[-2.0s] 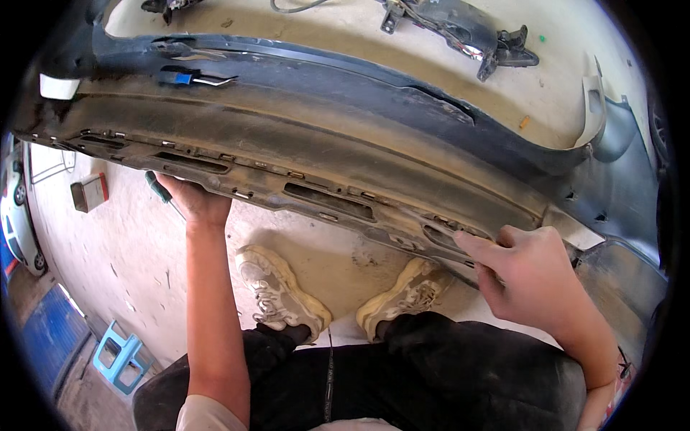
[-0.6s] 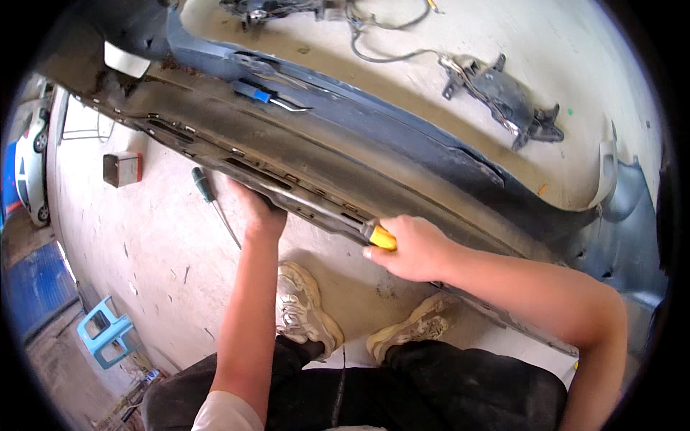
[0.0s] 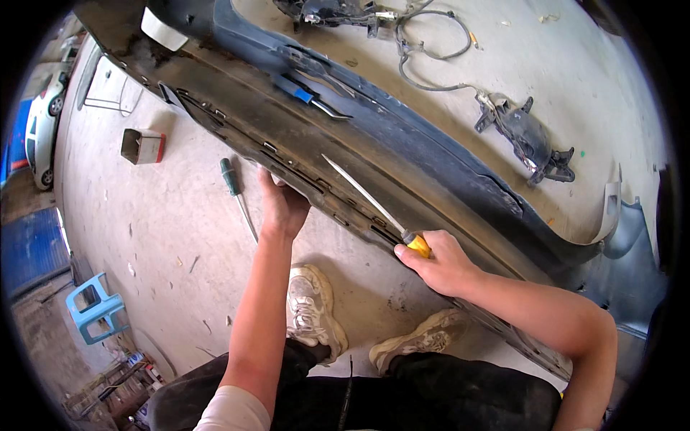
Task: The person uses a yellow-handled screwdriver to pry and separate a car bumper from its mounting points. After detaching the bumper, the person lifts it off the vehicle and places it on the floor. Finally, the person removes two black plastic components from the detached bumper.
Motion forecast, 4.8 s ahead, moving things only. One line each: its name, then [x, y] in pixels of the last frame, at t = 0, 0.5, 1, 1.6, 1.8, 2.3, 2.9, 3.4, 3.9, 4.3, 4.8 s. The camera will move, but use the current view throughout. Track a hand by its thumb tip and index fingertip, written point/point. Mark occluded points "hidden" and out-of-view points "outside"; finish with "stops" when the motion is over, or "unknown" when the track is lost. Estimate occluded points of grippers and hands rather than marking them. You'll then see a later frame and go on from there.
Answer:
yellow-handled screwdriver: [397, 226] [383, 210] [404, 232] [388, 274] [388, 273] [350, 229] [335, 229] [331, 242] [337, 231] [394, 305] [580, 299]
dusty dark car bumper: [361, 178] [354, 157] [377, 153] [392, 155] [392, 151] [393, 146] [399, 155] [396, 166] [393, 178] [405, 194] [427, 204]
left hand: [258, 160]/[306, 154] [252, 188]/[238, 171] [297, 187]/[293, 157] [303, 173]/[282, 154] [302, 170]/[283, 153] [302, 170]/[280, 153] [308, 177]/[276, 156] [309, 185]/[279, 161] [293, 188]/[279, 167] [285, 196]/[269, 178] [373, 234]/[385, 197]
right hand: [398, 251]/[421, 264] [392, 240]/[418, 250] [407, 260]/[424, 260] [410, 320]/[403, 271] [403, 318]/[403, 269] [373, 259]/[368, 230] [343, 262]/[353, 212] [330, 270]/[343, 248] [344, 260]/[355, 246] [406, 339]/[419, 321] [567, 314]/[553, 305]

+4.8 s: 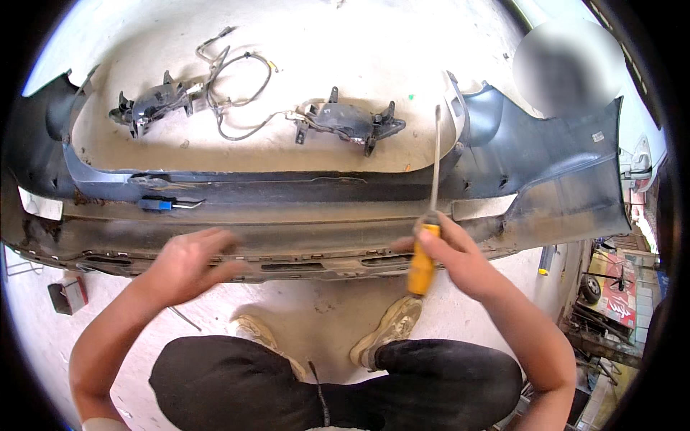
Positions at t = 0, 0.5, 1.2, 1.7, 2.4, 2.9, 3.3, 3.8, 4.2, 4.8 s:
yellow-handled screwdriver: [432, 213] [416, 186] [374, 207] [310, 264] [341, 256] [351, 253] [346, 255] [335, 251] [318, 251] [309, 253]
left hand: [241, 274]/[235, 244] [399, 225]/[381, 196] [369, 198]/[344, 196] [291, 263]/[285, 267] [329, 258]/[315, 269] [353, 254]/[339, 271] [333, 270]/[332, 251] [311, 265]/[326, 245] [317, 245]/[303, 258] [303, 255]/[282, 260]
right hand: [424, 232]/[414, 232] [456, 234]/[436, 226] [465, 273]/[453, 274] [463, 270]/[452, 278] [551, 243]/[546, 240] [550, 248]/[545, 244] [551, 255]/[545, 250] [546, 260]/[543, 257] stops

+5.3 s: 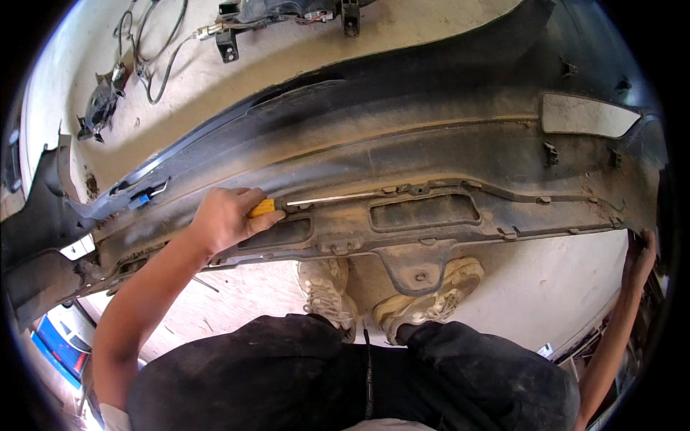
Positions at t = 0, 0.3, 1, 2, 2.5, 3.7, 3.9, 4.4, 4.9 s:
yellow-handled screwdriver: [295, 203] [296, 215] [272, 223] [276, 207] [281, 209] [309, 222] [291, 207] [378, 204] [377, 213]
dusty dark car bumper: [286, 168] [285, 169] [278, 170] [275, 170] [276, 170] [264, 185] [265, 176] [275, 171] [280, 169]
left hand: [276, 217]/[259, 207] [279, 223]/[259, 234] [248, 235]/[229, 247] [240, 229]/[237, 202] [243, 231]/[238, 200] [259, 252]/[252, 226] [262, 236]/[246, 205] [360, 214]/[318, 225] [357, 218]/[310, 254]
right hand: [647, 230]/[643, 226] [647, 232]/[643, 227] [651, 217]/[646, 210] [657, 221]/[655, 206] [656, 214]/[652, 204] [661, 225]/[658, 217] [659, 230]/[657, 222] unknown

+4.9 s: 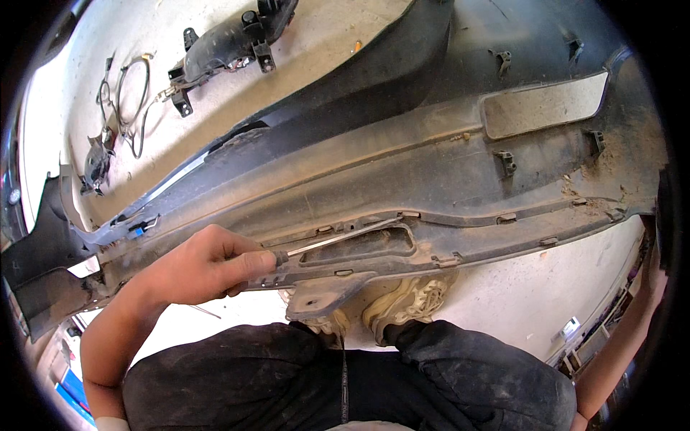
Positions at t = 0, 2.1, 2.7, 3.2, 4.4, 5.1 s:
yellow-handled screwdriver: [296, 251] [301, 202] [308, 181] [308, 223] [329, 211] [331, 206]
dusty dark car bumper: [243, 205] hidden [254, 212] [275, 197] [289, 178] [298, 177]
left hand: [273, 262]/[253, 286] [288, 198]/[251, 215] [287, 185]/[252, 173] [297, 224]/[259, 233] [316, 207]/[283, 219] [316, 206]/[285, 200]

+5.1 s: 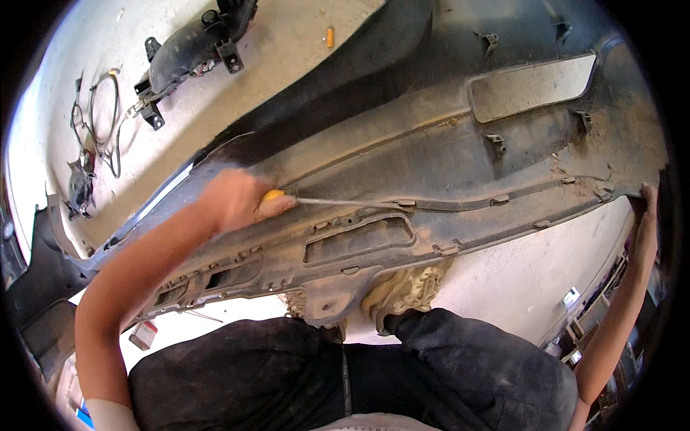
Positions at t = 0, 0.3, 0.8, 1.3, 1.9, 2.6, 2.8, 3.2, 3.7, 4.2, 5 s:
yellow-handled screwdriver: [306, 200] [300, 219] [276, 213] [283, 209] [285, 202] [301, 226] [321, 262] [295, 238] [302, 276] [303, 272] [325, 234]
dusty dark car bumper: [272, 176] [253, 185] [243, 190] [248, 183] [252, 176] [254, 179] [236, 207] [251, 179] [246, 202] [248, 203] [305, 179]
left hand: [291, 204]/[259, 202] [287, 211]/[252, 245] [252, 212]/[233, 227] [252, 227]/[227, 209] [244, 220]/[225, 200] [270, 272]/[238, 241] [284, 281]/[251, 298] [280, 264]/[229, 254] [271, 304]/[244, 276] [271, 295]/[244, 276] [295, 244]/[250, 218]
right hand: [646, 183]/[638, 189] [650, 182]/[647, 180] [653, 186]/[649, 181] [654, 189]/[652, 182] [654, 194]/[652, 185] [658, 196]/[657, 185] unknown

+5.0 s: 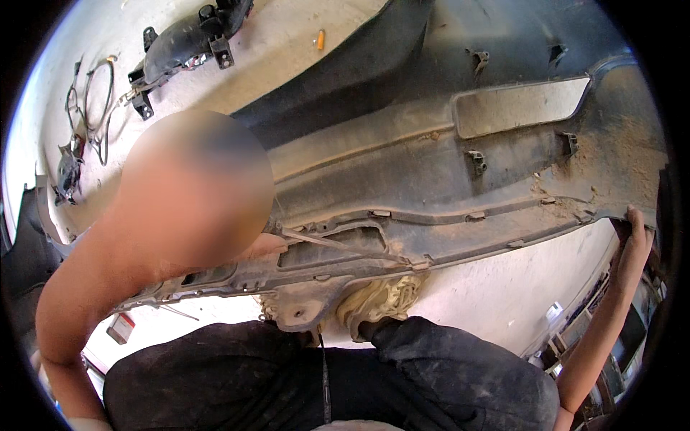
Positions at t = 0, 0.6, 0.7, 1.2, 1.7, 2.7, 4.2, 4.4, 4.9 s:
yellow-handled screwdriver: [295, 236] [294, 249] [293, 252] [289, 249] [300, 262] [295, 261] [288, 272] [292, 280] [292, 274]
dusty dark car bumper: [286, 181] [247, 191] [246, 191] [236, 194] [230, 198] stops
left hand: [266, 245]/[224, 216] [273, 255]/[227, 250] [272, 255]/[229, 257] [274, 261]/[234, 239] [286, 257]/[254, 265] [290, 277]/[253, 268] [255, 294]/[244, 276] [252, 312]/[256, 272] [261, 302]/[260, 263]

